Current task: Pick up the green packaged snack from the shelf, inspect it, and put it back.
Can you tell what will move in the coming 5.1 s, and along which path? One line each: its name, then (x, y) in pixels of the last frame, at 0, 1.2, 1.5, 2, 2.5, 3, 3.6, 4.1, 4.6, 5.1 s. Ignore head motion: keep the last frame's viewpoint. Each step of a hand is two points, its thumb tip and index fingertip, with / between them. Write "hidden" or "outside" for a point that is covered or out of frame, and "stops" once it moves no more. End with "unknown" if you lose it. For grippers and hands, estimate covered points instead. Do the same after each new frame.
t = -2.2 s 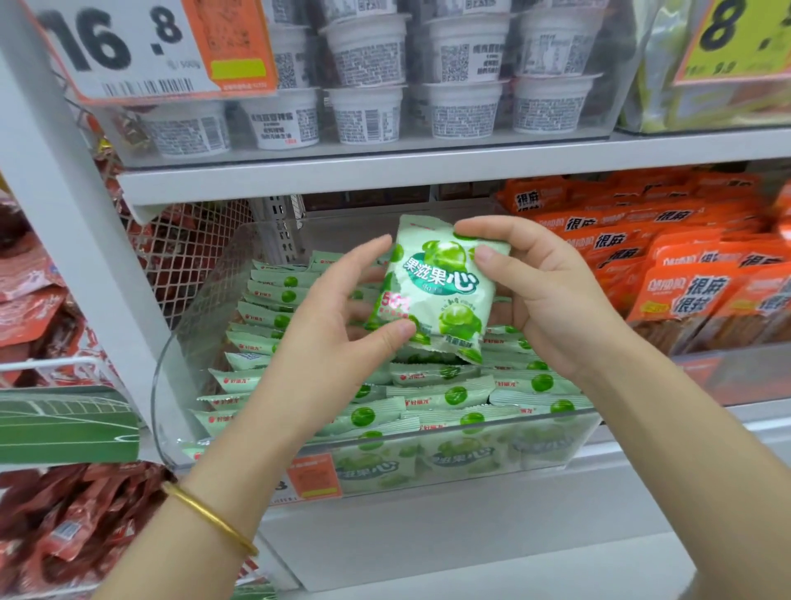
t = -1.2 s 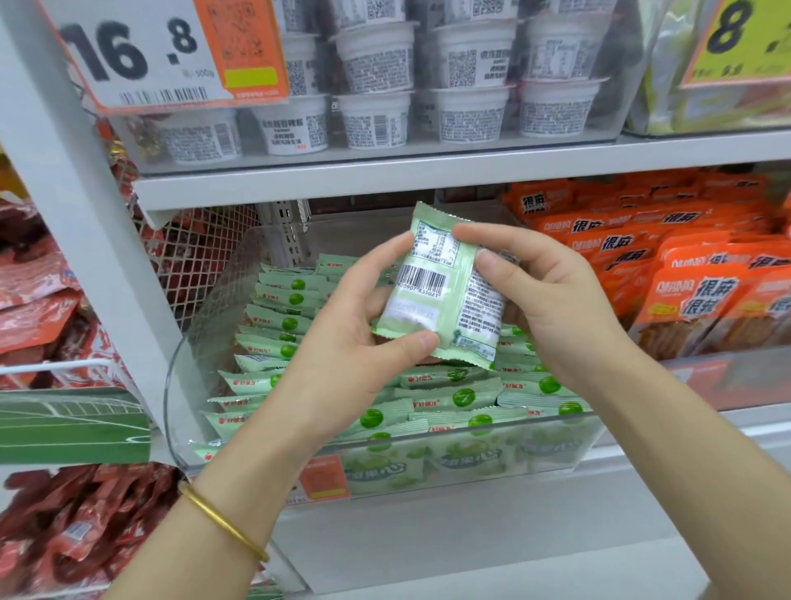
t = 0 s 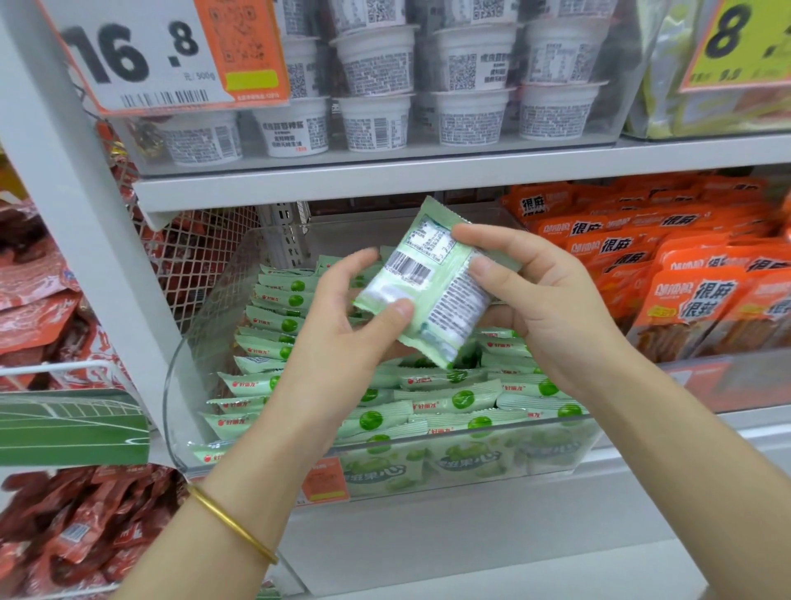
green snack packet: (435, 281) (455, 311) (456, 324) (449, 335) (435, 349) (436, 363) stops
green snack packet: hidden hidden hidden hidden hidden (423, 343) (419, 337) (446, 282) (445, 294) (443, 287)
left hand: (410, 303)/(386, 240) (378, 289)/(404, 284) (375, 285)/(401, 282) (415, 299)/(424, 316) (406, 295)/(417, 308) (388, 318)/(390, 312) (384, 315)/(383, 296) (406, 299)/(419, 278) (407, 330)/(419, 288) (460, 352)/(425, 286)
right hand: (471, 262)/(455, 237) (457, 304)/(474, 296) (455, 320)/(470, 322) (444, 331)/(433, 312) (435, 350)/(445, 327) (434, 363)/(438, 348) (420, 321)/(427, 312) (466, 250)/(475, 240) (468, 253)/(471, 265) (469, 253)/(472, 270)

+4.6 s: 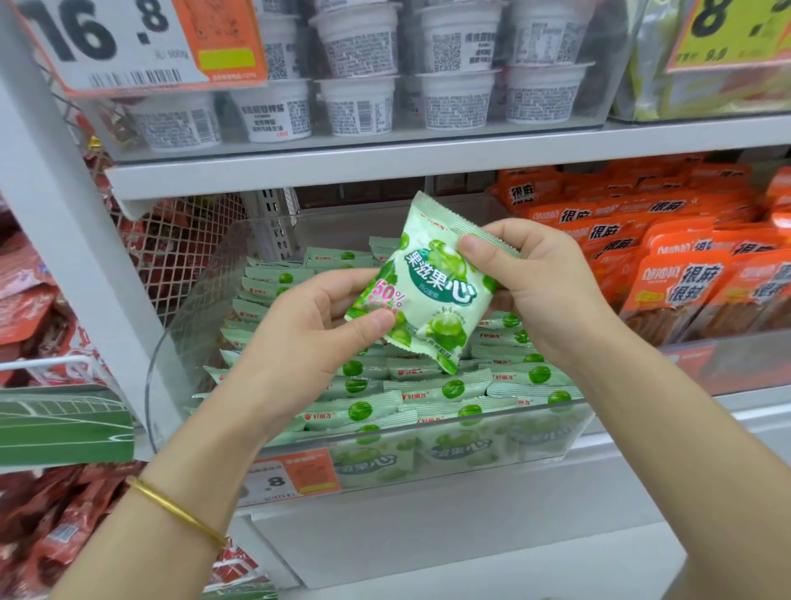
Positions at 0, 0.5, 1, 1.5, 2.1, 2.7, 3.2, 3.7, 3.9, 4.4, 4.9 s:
green snack packet: (433, 282) (431, 275) (425, 275) (434, 275) (432, 276) (407, 268) (427, 275) (415, 315) (413, 322) (422, 344) (422, 344)
left hand: (395, 319)/(407, 276) (448, 339)/(412, 274) (395, 290)/(385, 218) (420, 333)/(412, 214) (425, 320)/(413, 215) (372, 304)/(390, 244) (361, 302)/(363, 248) (378, 301)/(387, 262) (384, 300)/(394, 276) (386, 316)/(398, 317) (384, 319)/(400, 323)
right hand: (455, 240)/(459, 252) (456, 240)/(460, 257) (465, 248)/(443, 233) (463, 255)/(448, 225) (452, 264)/(456, 230) (463, 269)/(435, 226) (448, 265)/(460, 250) (424, 310)/(416, 280) (419, 315)/(419, 294) (418, 299)/(421, 300) (418, 302)/(417, 311)

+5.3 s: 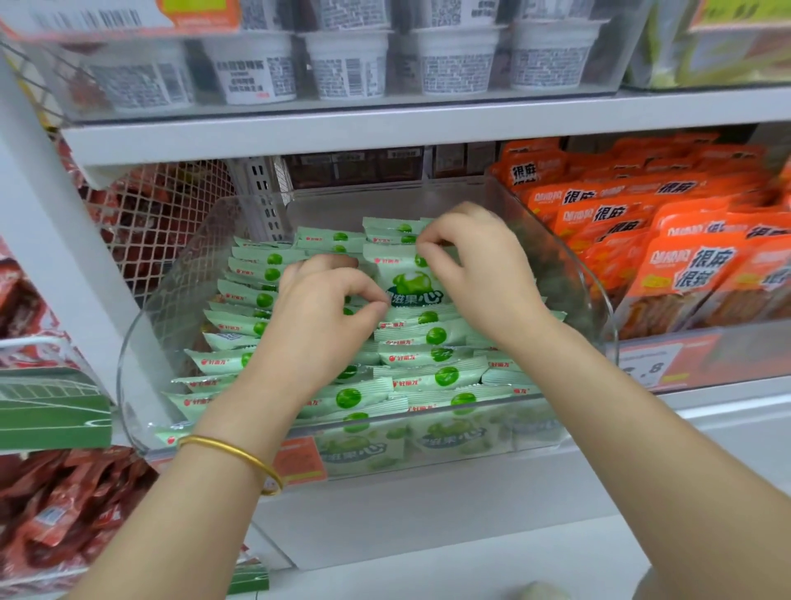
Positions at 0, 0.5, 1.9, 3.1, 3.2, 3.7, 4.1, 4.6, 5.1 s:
green snack packet: (408, 278) (420, 255) (416, 249) (423, 254) (426, 250) (418, 251) (435, 239) (412, 281) (401, 301)
left hand: (384, 301)/(395, 302) (390, 284)/(390, 248) (433, 310)/(402, 232) (403, 299)/(402, 241) (396, 282)/(388, 242) (362, 248)/(378, 256) (355, 277)/(358, 258) (343, 295)/(356, 247) (373, 287)/(387, 281)
right hand: (421, 241)/(416, 250) (460, 202)/(449, 200) (437, 226)/(438, 203) (442, 248)/(443, 201) (442, 251)/(450, 204) (438, 258)/(436, 208) (443, 235)/(458, 226) (409, 273)/(413, 254) (408, 289)/(409, 288)

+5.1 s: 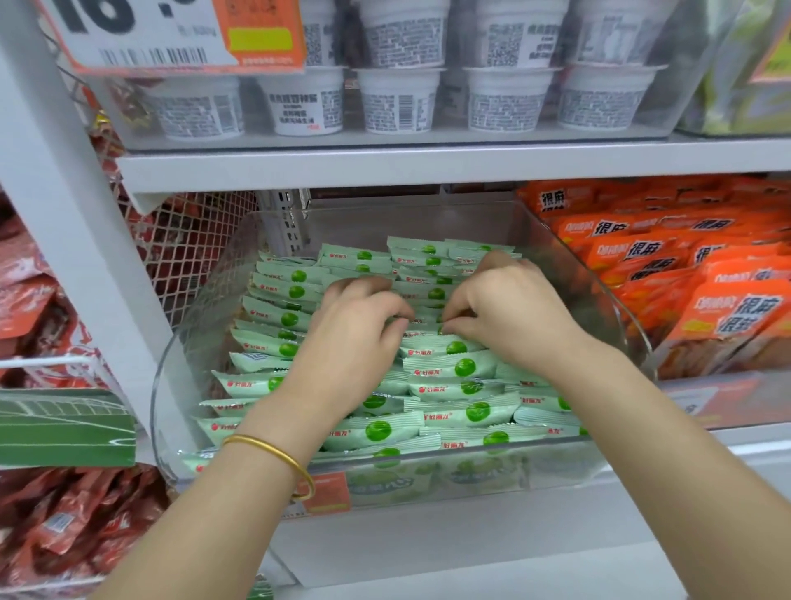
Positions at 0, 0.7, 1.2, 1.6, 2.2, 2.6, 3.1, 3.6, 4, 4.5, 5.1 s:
green snack packet: hidden (422, 314) (452, 268) (454, 294) (469, 289) (442, 269) (468, 290) (462, 290) (428, 297) (457, 269) (437, 299)
left hand: (401, 313)/(415, 306) (405, 305)/(402, 278) (426, 277)/(434, 270) (439, 331)/(443, 283) (431, 307)/(405, 254) (423, 306)/(437, 276) (448, 337)/(456, 248) (423, 307)/(411, 247) (386, 286)/(389, 286) (379, 308)/(390, 298) (385, 324)/(390, 299)
right hand: (435, 315)/(435, 313) (434, 304)/(434, 300) (479, 236)/(471, 215) (479, 270)/(462, 239) (486, 270)/(485, 245) (505, 239)/(488, 201) (481, 275)/(471, 230) (481, 276)/(477, 248) (458, 299)/(450, 254) (462, 267)/(469, 249) (435, 283)/(422, 258)

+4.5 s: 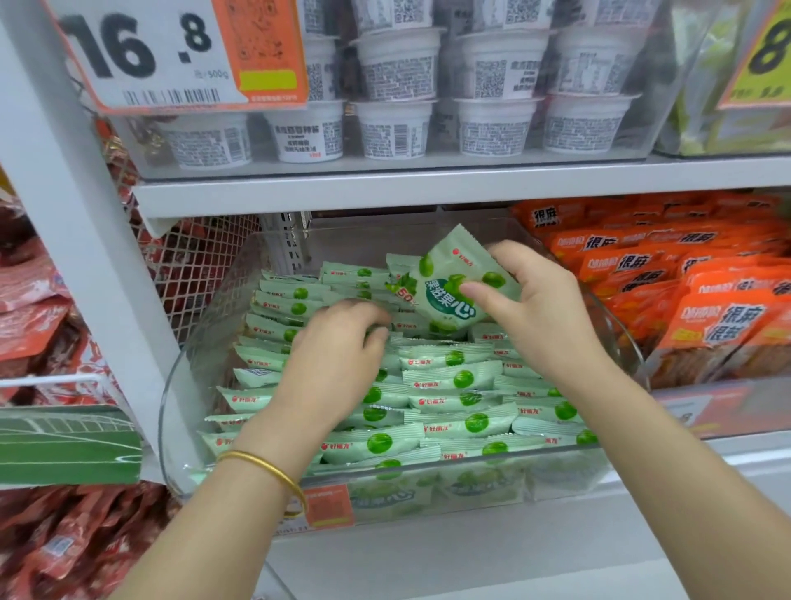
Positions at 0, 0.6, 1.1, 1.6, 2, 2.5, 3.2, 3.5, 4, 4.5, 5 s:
green snack packet: (454, 285) (435, 314) (421, 330) (429, 337) hidden hidden hidden hidden hidden hidden hidden
green snack packet: hidden hidden hidden hidden (418, 321) (428, 288) (450, 323) (442, 318) (457, 308) (448, 312) (462, 304)
left hand: (379, 323)/(390, 313) (385, 339)/(390, 314) (398, 320)/(404, 303) (392, 313)/(399, 310) (401, 312)/(402, 290) (412, 294)/(417, 279) (433, 364)/(428, 288) (436, 371)/(421, 278) (438, 339)/(430, 296) (439, 347)/(446, 278) (410, 328)/(448, 298)
right hand: (458, 282)/(464, 265) (433, 298)/(420, 274) (425, 329)/(427, 313) (432, 307)/(429, 308) (422, 317)/(427, 308) (440, 265)/(437, 256) (477, 284)/(462, 260) (473, 292)/(452, 257) (474, 282)/(472, 259) (498, 253)/(475, 237) (485, 292)/(478, 256)

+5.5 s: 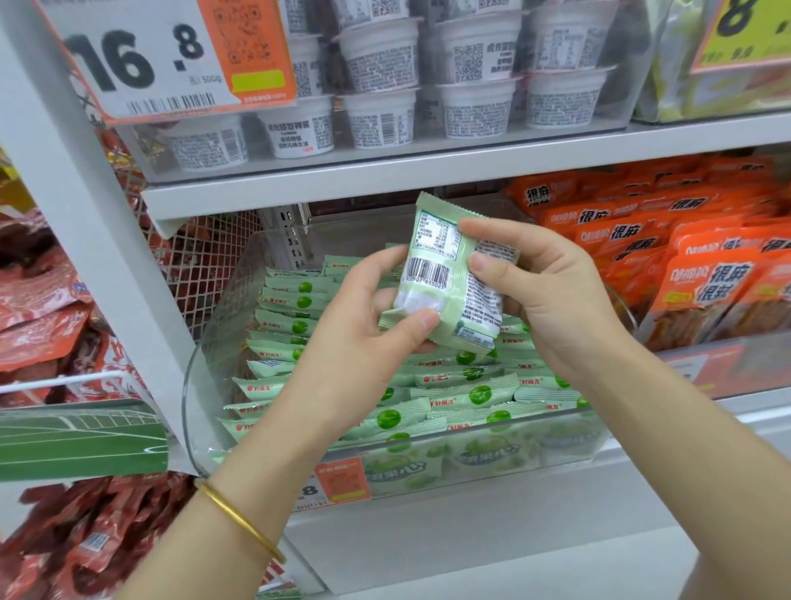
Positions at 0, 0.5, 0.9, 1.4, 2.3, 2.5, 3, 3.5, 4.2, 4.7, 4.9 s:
green snack packet: (452, 275) (453, 278) (462, 270) (436, 267) (419, 290) (421, 296) (427, 306) hidden hidden hidden hidden
green snack packet: hidden hidden hidden hidden hidden hidden (420, 290) (421, 284) (445, 282) (440, 292) (439, 293)
left hand: (434, 313)/(421, 246) (430, 317)/(412, 232) (479, 322)/(429, 247) (407, 281)/(423, 244) (382, 297)/(387, 241) (391, 295)/(408, 255) (407, 298)/(415, 286) (399, 302)/(398, 282) (425, 303)/(427, 281) (442, 341)/(429, 276) (441, 342)/(429, 273)
right hand: (469, 264)/(464, 228) (466, 268)/(466, 233) (468, 268)/(473, 242) (453, 282)/(434, 234) (428, 293)/(431, 266) (427, 297)/(430, 278) (438, 289)/(440, 294) (445, 270)/(441, 274) (482, 254)/(463, 212) (484, 260)/(454, 241) (474, 261)/(451, 242)

